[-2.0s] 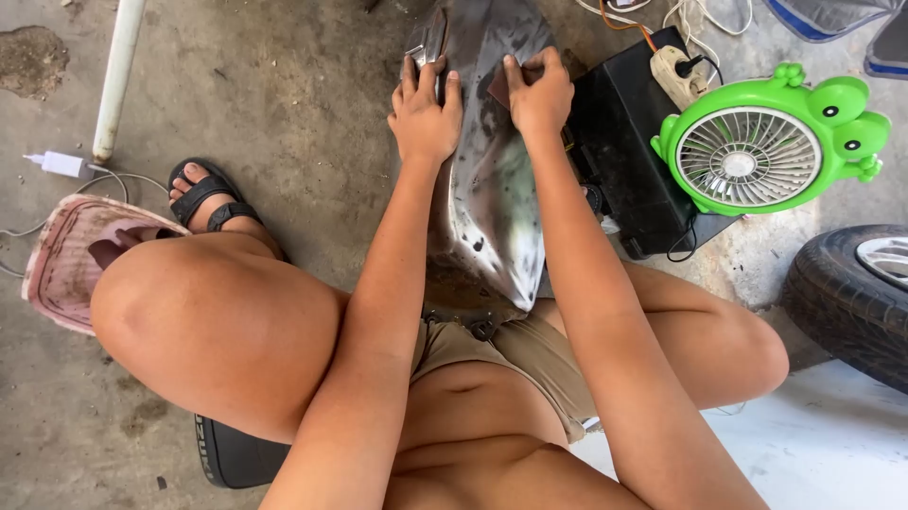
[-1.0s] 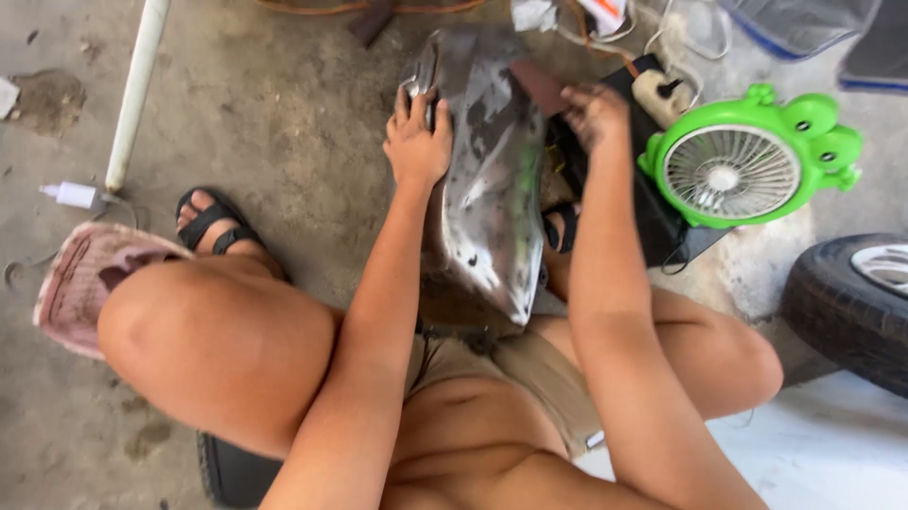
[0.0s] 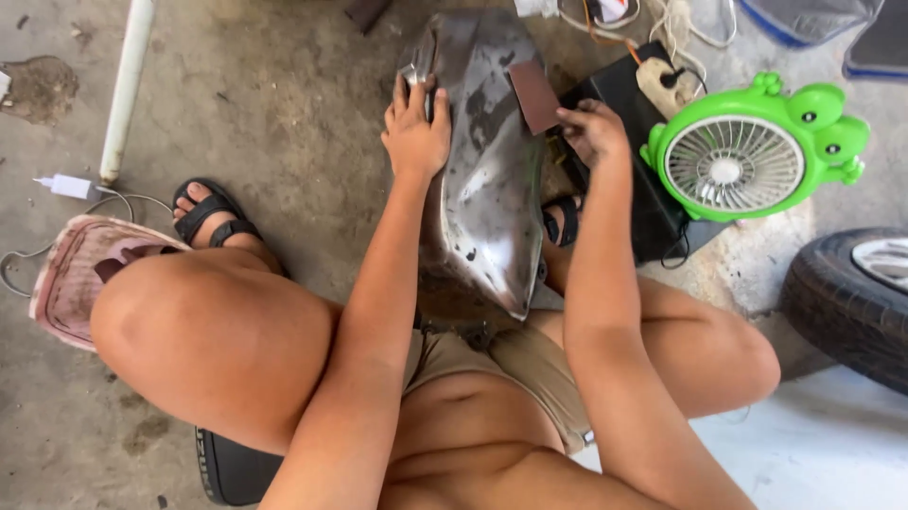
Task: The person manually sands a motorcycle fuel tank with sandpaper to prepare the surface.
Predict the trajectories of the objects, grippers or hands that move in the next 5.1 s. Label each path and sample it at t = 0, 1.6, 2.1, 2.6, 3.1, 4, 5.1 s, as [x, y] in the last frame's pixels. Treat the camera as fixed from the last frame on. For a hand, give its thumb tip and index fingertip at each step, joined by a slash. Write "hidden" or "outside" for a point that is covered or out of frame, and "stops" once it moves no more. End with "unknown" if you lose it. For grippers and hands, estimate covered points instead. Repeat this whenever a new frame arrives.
reddish-brown sandpaper piece: [535, 96] [578, 73] [654, 47] [563, 114] [535, 102] [497, 102] [471, 91]
left hand: [443, 97]/[433, 80] [440, 99]/[432, 86] [442, 98]/[432, 83] [444, 96]/[436, 81] [440, 94]/[432, 85] [471, 103]/[463, 112] [439, 90]/[441, 101]
right hand: [566, 114]/[576, 103] [615, 75]/[618, 66] [663, 77]/[664, 70] [573, 115]/[579, 119] [562, 123]/[559, 110] [521, 106]/[519, 121] [495, 147]/[508, 89]

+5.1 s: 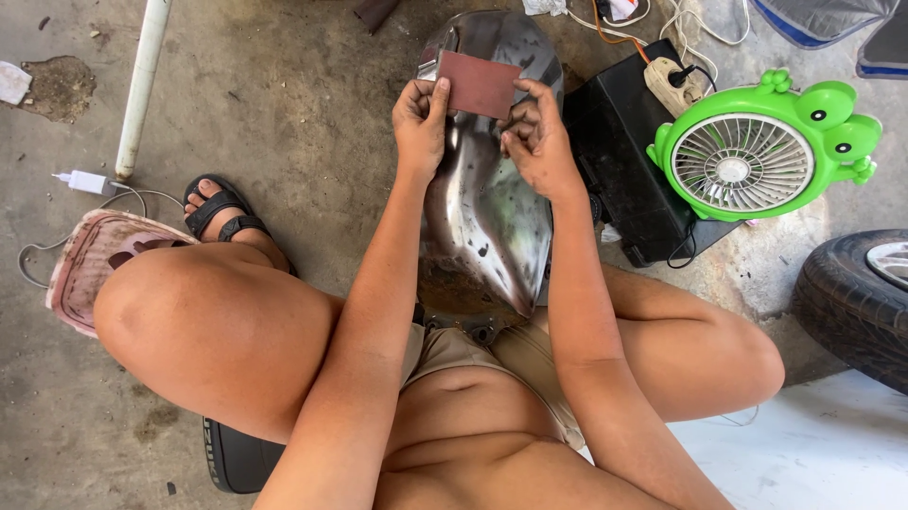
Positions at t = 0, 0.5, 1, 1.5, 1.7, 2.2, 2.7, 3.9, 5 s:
reddish-brown sandpaper piece: [477, 85] [506, 85] [510, 95] [503, 111] [506, 112] [519, 95] [553, 105] [491, 141] [506, 134]
left hand: [445, 83]/[447, 95] [473, 98]/[471, 89] [481, 103]/[478, 88] [476, 115]/[478, 86] [476, 117]/[480, 89] [488, 106]/[478, 91] [472, 92]/[471, 79] [460, 87]/[460, 71] [438, 77]/[448, 65]
right hand: [501, 141]/[515, 82] [528, 111]/[554, 76] [521, 116]/[528, 104] [530, 140]/[526, 126] [535, 144]/[527, 126] [528, 116]/[533, 105] [553, 111]/[558, 103] [477, 156]/[495, 138] [457, 146]/[492, 104]

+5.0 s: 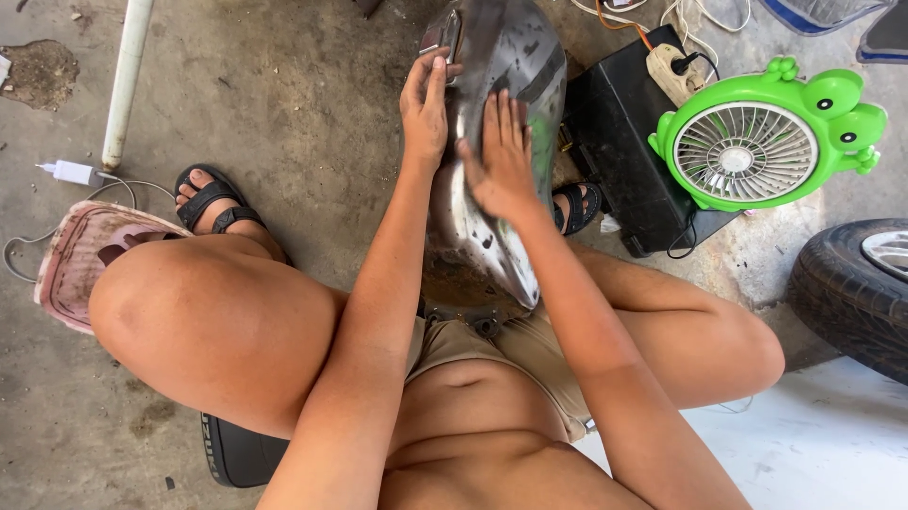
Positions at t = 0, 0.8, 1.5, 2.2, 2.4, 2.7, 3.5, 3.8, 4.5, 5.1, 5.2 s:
bare metal motorcycle fuel tank: [485, 156] [482, 162] [477, 161] [465, 180] [468, 179] [474, 170] [474, 167] [468, 174] [468, 181] stops
reddish-brown sandpaper piece: [511, 122] [504, 124] [501, 124] [499, 125] [501, 120] [515, 104] [516, 90] [516, 86] hidden hidden hidden
left hand: [441, 63]/[450, 50] [456, 96]/[466, 77] [445, 78]/[425, 54] [426, 45]/[408, 30] [427, 48]/[409, 34] [451, 76]/[422, 38] [467, 99]/[461, 67] [465, 99]/[465, 69] [473, 114]/[474, 80] [468, 123]/[475, 88] [467, 119]/[473, 86]
right hand: [461, 134]/[495, 90] [455, 138]/[484, 94] [465, 102]/[491, 69] [442, 146]/[479, 94] [440, 148]/[478, 92] [456, 133]/[492, 82] [464, 132]/[495, 91] [473, 103]/[496, 72] [458, 170]/[480, 113] [478, 139]/[496, 93] [457, 167]/[477, 112]

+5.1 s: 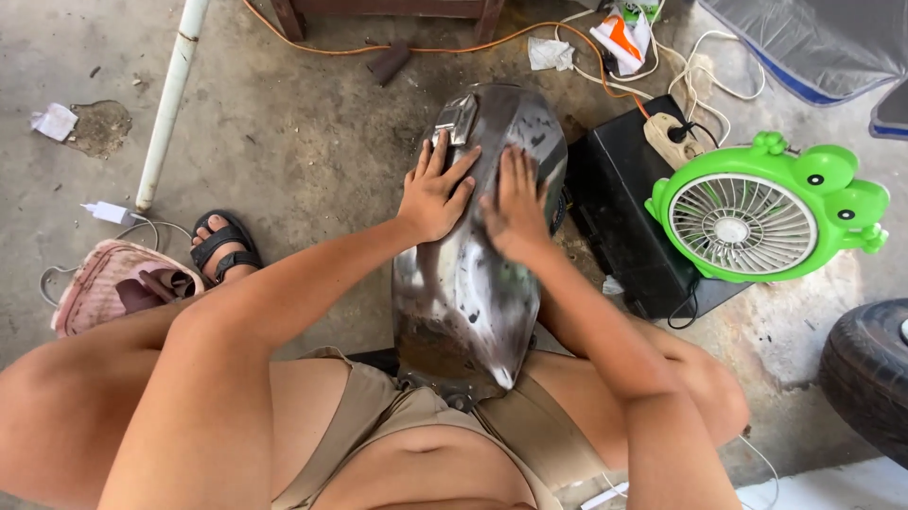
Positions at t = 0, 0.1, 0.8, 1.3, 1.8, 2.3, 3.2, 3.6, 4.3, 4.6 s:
right hand: [476, 200]/[499, 157] [455, 226]/[479, 175] [461, 215]/[492, 170] [474, 203]/[496, 163] [485, 191]/[510, 156] [466, 213]/[489, 168] [505, 199]/[503, 165] [501, 190]/[501, 168] [494, 204]/[504, 164] [479, 215]/[502, 173]

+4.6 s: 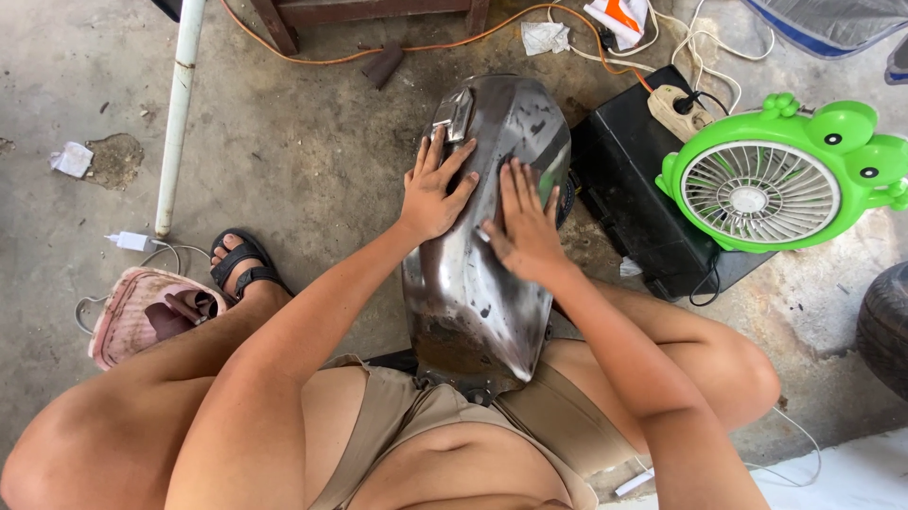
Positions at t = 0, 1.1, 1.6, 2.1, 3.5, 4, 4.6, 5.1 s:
bare metal motorcycle fuel tank: [481, 231] [484, 229] [483, 233] [484, 232] [481, 230] [483, 233] [482, 235] [443, 220]
left hand: [474, 177]/[473, 140] [476, 175]/[476, 139] [476, 177]/[476, 141] [478, 177]/[475, 141] [476, 179]/[474, 140] [477, 178]/[475, 141] [478, 180]/[476, 142] [445, 158]/[447, 119]
right hand: [483, 206]/[505, 159] [474, 207]/[509, 159] [475, 210]/[507, 161] [473, 226]/[515, 173] [457, 240]/[491, 187] [480, 197]/[510, 160] [466, 219]/[494, 172] [445, 187]/[478, 145]

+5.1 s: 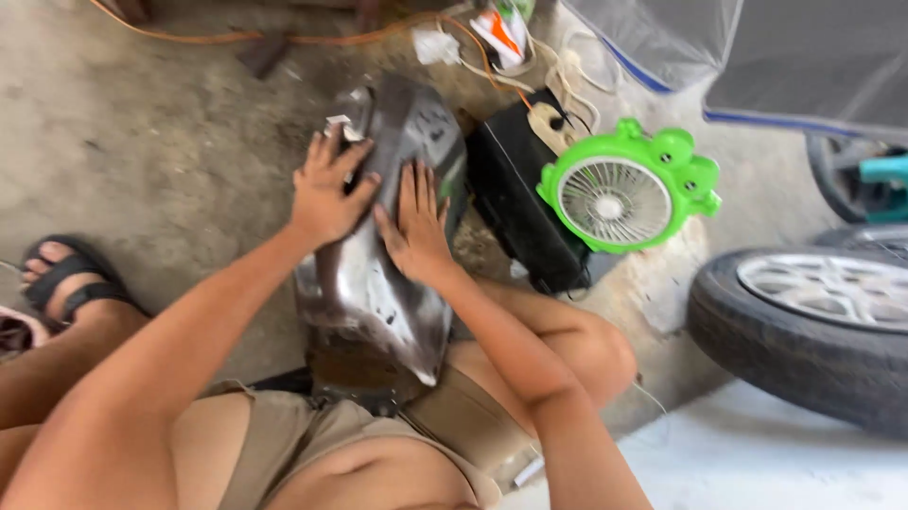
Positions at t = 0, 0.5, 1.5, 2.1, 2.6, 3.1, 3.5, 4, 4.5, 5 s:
bare metal motorcycle fuel tank: [380, 237] [418, 226] [431, 244] [425, 244] [428, 251] [427, 243] stops
reddish-brown sandpaper piece: hidden hidden hidden [449, 196] [465, 178] hidden hidden hidden hidden hidden
left hand: [373, 176]/[370, 137] [394, 171]/[385, 135] [412, 185]/[405, 151] [412, 181]/[404, 150] [418, 177]/[405, 153] [415, 171]/[399, 136] stops
right hand: [375, 204]/[403, 159] [401, 211]/[423, 155] [413, 219]/[439, 164] [408, 227]/[432, 175] [426, 196]/[447, 155] [399, 229]/[422, 169] [406, 218]/[427, 165] [414, 198]/[440, 154] [412, 207]/[433, 161] [418, 197]/[441, 155]

